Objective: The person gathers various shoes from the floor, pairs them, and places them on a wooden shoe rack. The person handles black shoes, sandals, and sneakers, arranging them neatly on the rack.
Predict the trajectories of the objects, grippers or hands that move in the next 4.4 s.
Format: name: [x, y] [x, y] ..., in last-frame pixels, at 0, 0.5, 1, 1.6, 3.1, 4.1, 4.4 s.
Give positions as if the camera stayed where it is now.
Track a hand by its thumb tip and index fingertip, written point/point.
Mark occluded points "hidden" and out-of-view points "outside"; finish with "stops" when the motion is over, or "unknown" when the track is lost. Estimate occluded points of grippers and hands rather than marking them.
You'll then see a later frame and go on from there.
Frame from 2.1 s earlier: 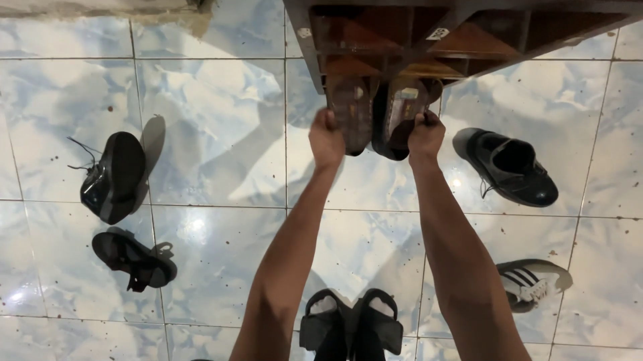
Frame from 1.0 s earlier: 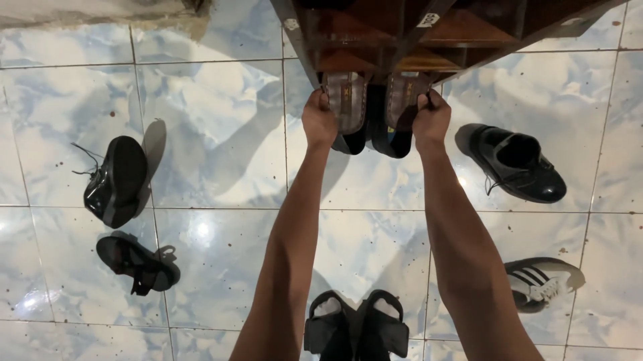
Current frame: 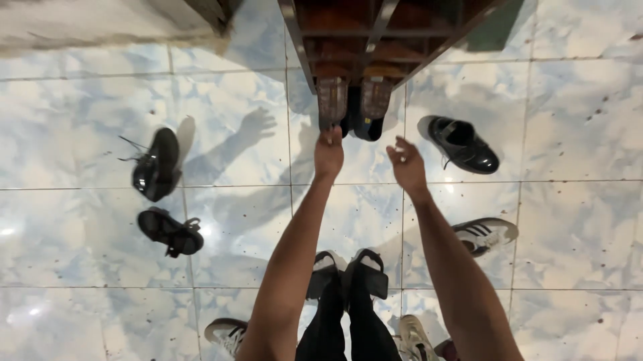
left hand: [337, 127]/[331, 128] [356, 175]/[343, 172] [406, 301]/[370, 256] outside unknown
right hand: [386, 146]/[398, 138] [401, 195]/[412, 177] [442, 276]/[451, 233] outside outside outside outside

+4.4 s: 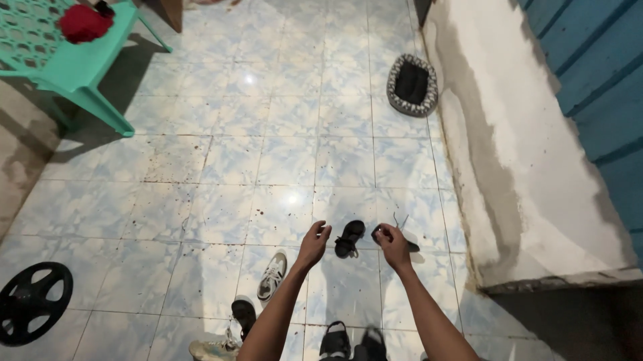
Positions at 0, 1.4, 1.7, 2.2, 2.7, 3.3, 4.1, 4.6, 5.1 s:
black strap sandal: [350, 239] [350, 239] [350, 239] [350, 239] [350, 239] [350, 237] [364, 214] [378, 203] [403, 219]
left hand: [330, 225]/[324, 223] [346, 205]/[346, 210] [348, 203]/[347, 209] [346, 215]/[344, 220] [347, 225]/[341, 228] [346, 242]/[337, 242] [354, 219]/[354, 216] [367, 204]/[367, 204] [383, 222]/[389, 215]
right hand: [377, 232]/[380, 225] [370, 211]/[373, 208] [366, 209]/[370, 208] [360, 221]/[363, 220] [355, 232]/[361, 233] [347, 235]/[355, 242] [369, 217]/[369, 218] [382, 210]/[387, 208] [411, 227]/[408, 228]

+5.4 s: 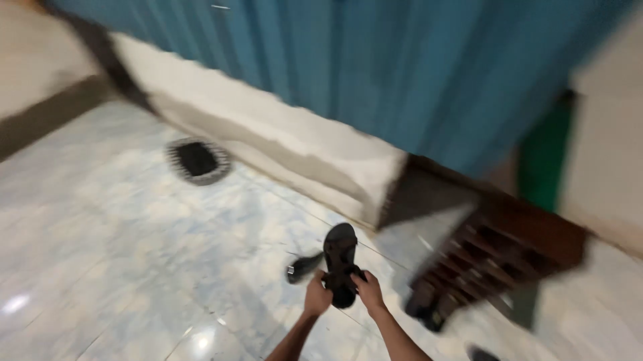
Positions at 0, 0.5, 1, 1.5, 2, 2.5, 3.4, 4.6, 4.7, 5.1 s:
black strap sandal: [341, 265] [426, 300] [449, 326] [454, 338] [433, 347] [424, 349] outside [389, 349] stops
left hand: [328, 288]/[329, 278] [407, 313]/[406, 309] [424, 337]/[427, 328] [446, 359]/[438, 342] [425, 357]/[421, 349] [411, 352]/[409, 346] [398, 358]/[405, 359] [382, 357]/[373, 348] [384, 356]/[371, 344] [402, 357]/[398, 356]
right hand: [352, 274]/[351, 274] [430, 320]/[433, 317] [452, 349]/[454, 347] outside/[462, 360] outside outside outside [393, 357]/[399, 356] [395, 356]/[401, 356] [403, 360]/[409, 360]

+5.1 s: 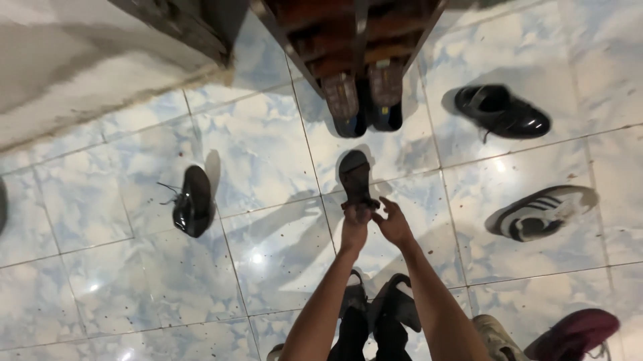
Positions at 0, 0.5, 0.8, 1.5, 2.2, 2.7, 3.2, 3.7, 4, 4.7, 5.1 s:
left hand: [366, 209]/[362, 207] [477, 247]/[442, 228] outside/[575, 294] outside outside outside outside outside outside outside outside
right hand: [370, 212]/[381, 197] [490, 255]/[503, 228] outside outside outside outside outside outside outside outside outside

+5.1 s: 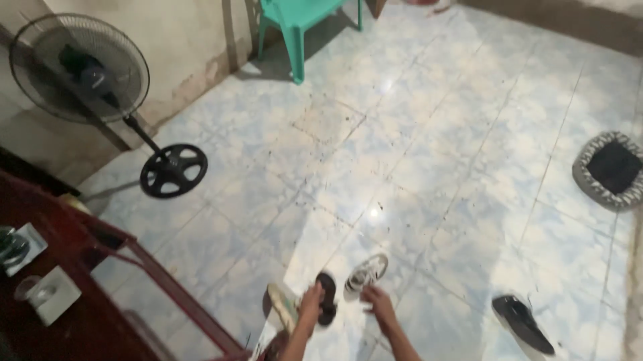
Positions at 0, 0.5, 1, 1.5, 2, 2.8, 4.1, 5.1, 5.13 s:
black strap sandal: [325, 298] [325, 298] [325, 298] [325, 298] [324, 301] [346, 246] outside outside outside
left hand: [318, 283]/[325, 288] [323, 284]/[326, 288] [318, 285]/[320, 285] [318, 277]/[316, 276] [320, 294]/[312, 299] [337, 258]/[338, 251] outside outside outside
right hand: [365, 292]/[362, 287] [348, 286]/[346, 286] [337, 288]/[336, 286] [327, 285]/[330, 282] [327, 295]/[338, 293] [357, 258]/[359, 248] outside outside outside

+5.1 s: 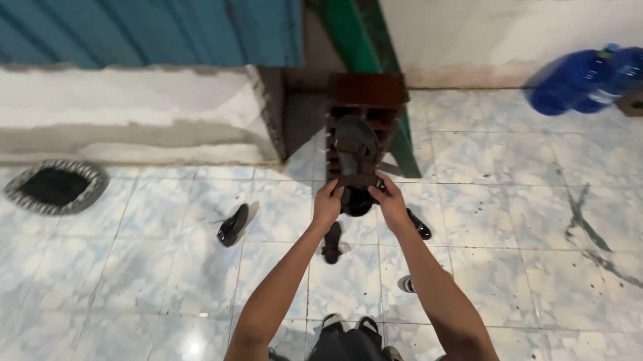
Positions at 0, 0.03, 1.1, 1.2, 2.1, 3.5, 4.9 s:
black strap sandal: [356, 165] [361, 166] [387, 198] [384, 197] [357, 228] [352, 244] [353, 242]
left hand: [343, 184]/[341, 178] [347, 185]/[345, 178] [374, 214]/[373, 207] [373, 214]/[368, 206] [351, 243]/[349, 240] [333, 258]/[335, 256] [332, 258]/[330, 260]
right hand: [367, 187]/[374, 172] [372, 188]/[378, 173] [398, 215]/[403, 202] [392, 214]/[398, 203] [365, 238]/[367, 231] [362, 256]/[370, 256] [355, 257]/[356, 253]

